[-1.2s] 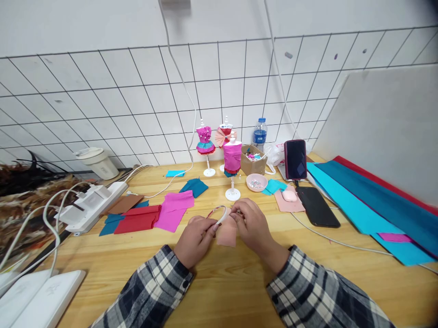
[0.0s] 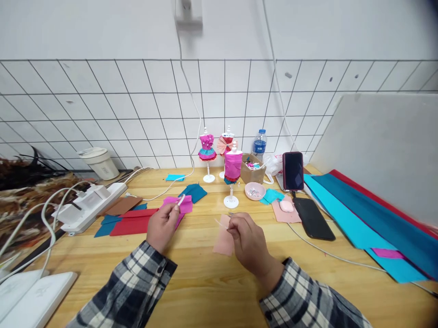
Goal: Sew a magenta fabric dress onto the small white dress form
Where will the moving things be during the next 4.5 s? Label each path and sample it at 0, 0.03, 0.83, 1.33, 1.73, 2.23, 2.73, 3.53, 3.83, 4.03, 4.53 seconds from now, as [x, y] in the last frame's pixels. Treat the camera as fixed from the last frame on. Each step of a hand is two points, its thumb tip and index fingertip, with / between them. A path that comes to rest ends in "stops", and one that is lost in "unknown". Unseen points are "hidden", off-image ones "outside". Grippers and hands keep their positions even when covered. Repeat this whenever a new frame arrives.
thin white tape roll: [179, 203] [180, 202] [190, 216] stops
small strip of tape: [220, 223] [225, 227] [217, 232] [218, 225] [217, 228] [216, 231] [216, 232] [219, 234] [216, 233] [214, 235] [213, 233]
left hand: [184, 210]/[186, 216] [184, 210]/[186, 214] [211, 233]/[210, 240] [212, 233]/[223, 233] [214, 238]/[224, 236] [214, 237]/[220, 239] [215, 237]/[221, 242] [216, 238]/[221, 242] [215, 236]/[218, 240] [213, 235]/[216, 240] [204, 238]/[215, 238]
right hand: [232, 228]/[228, 232] [232, 227]/[228, 231] [224, 228]/[224, 233] [223, 230]/[219, 231] [221, 235]/[219, 235] [220, 236]/[217, 236] [220, 236]/[218, 236] [222, 235]/[223, 239] [219, 237]/[218, 240] [218, 238]/[215, 241] [216, 240]/[212, 237]

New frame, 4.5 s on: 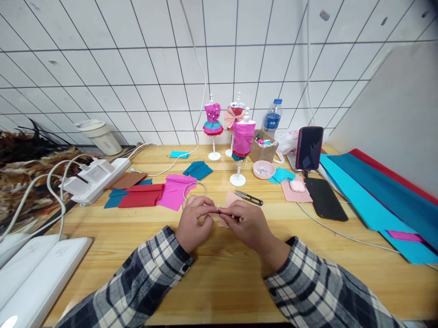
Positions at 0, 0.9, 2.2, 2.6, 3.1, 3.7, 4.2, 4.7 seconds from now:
small strip of tape: [218, 209] [221, 213] [223, 215] [222, 214] [220, 214] [226, 215] hidden hidden
left hand: [209, 213]/[221, 214] [219, 215]/[219, 220] [220, 217]/[224, 219] [222, 217]/[223, 218] [220, 213]/[221, 218] [221, 217]/[224, 221] [219, 215]/[221, 225] [215, 211]/[217, 217]
right hand: [222, 215]/[218, 213] [225, 215]/[223, 217] [224, 215]/[227, 216] [224, 214]/[223, 216] [223, 216]/[221, 216] [228, 211]/[230, 213] [237, 209]/[236, 210] [241, 200]/[241, 201]

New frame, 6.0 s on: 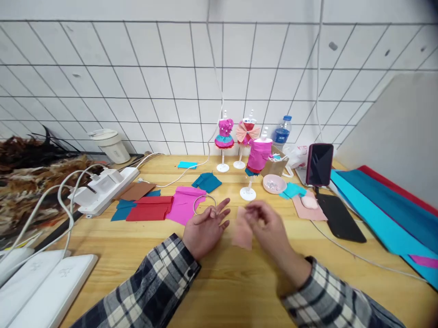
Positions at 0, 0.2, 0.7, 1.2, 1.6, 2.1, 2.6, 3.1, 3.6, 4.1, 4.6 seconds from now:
left hand: [214, 209]/[211, 218] [218, 214]/[216, 225] [230, 227]/[226, 239] [229, 229]/[228, 242] [230, 230]/[225, 242] [225, 222]/[219, 234] [229, 226]/[225, 238] [229, 229]/[225, 240] [228, 228]/[225, 240] [229, 229]/[225, 241] [228, 223]/[227, 230]
right hand: [249, 212]/[248, 206] [230, 235]/[227, 228] [239, 230]/[235, 236] [235, 236]/[233, 233] [238, 234]/[238, 236] [243, 234]/[238, 212] [239, 232]/[241, 225] [242, 234]/[240, 233] [240, 238]/[238, 232] [243, 237]/[241, 236] [244, 226]/[241, 223]

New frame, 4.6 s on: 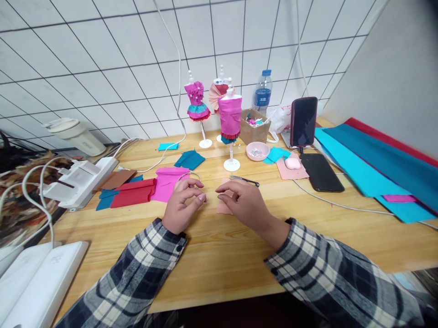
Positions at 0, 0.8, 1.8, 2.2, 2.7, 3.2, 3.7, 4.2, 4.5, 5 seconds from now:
left hand: [205, 196]/[205, 202] [208, 200]/[208, 205] [261, 215]/[257, 206] [264, 215]/[260, 209] [249, 202]/[251, 198] [224, 206]/[228, 200] [220, 207]/[222, 209] stops
right hand: [220, 196]/[217, 193] [225, 192]/[221, 189] [260, 186]/[259, 187] [262, 189]/[261, 190] [270, 177]/[269, 174] [248, 179]/[248, 176] [230, 206]/[228, 209] stops

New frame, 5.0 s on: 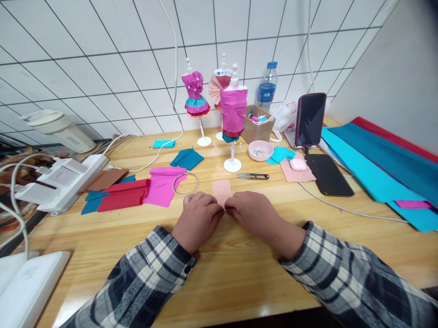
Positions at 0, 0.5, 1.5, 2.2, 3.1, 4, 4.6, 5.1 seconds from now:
peach fabric piece: [222, 192] [222, 192] [222, 192] [222, 192] [224, 208] [224, 209] [220, 203] [216, 198]
left hand: [221, 210]/[223, 214] [221, 211]/[223, 213] [222, 210]/[223, 213] [222, 211]/[224, 213] [223, 210]/[224, 211] [223, 210]/[225, 212] [222, 211]/[223, 214] [216, 203]/[213, 205]
right hand: [231, 207]/[229, 212] [231, 208]/[231, 212] [230, 208]/[229, 212] [231, 208]/[231, 212] [231, 208]/[232, 213] [231, 208]/[231, 213] [232, 209]/[231, 210] [265, 182]/[261, 179]

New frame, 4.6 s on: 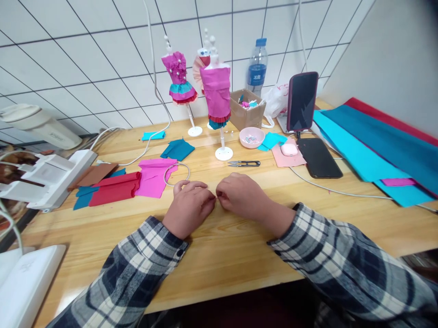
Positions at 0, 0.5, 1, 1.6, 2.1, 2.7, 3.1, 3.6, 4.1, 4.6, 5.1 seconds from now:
peach fabric piece: [210, 192] [206, 187] [205, 183] [209, 182] [214, 184] [216, 187] [211, 184] [217, 197] [224, 218] [219, 209] [213, 189]
left hand: [212, 199]/[213, 202] [205, 192]/[203, 194] [205, 188]/[203, 193] [208, 187]/[207, 190] [209, 191]/[210, 192] [211, 193]/[211, 194] [209, 189]/[210, 189] [214, 200]/[216, 202] [212, 212]/[222, 217] [213, 209]/[214, 215] [215, 194]/[215, 196]
right hand: [221, 196]/[221, 198] [253, 168]/[250, 166] [259, 181]/[255, 179] [208, 192]/[210, 193] [211, 191]/[211, 194] [210, 193]/[215, 198] [209, 196]/[213, 190] [216, 200]/[215, 198] [228, 205]/[221, 211] [223, 205]/[228, 208] [221, 195]/[224, 200]

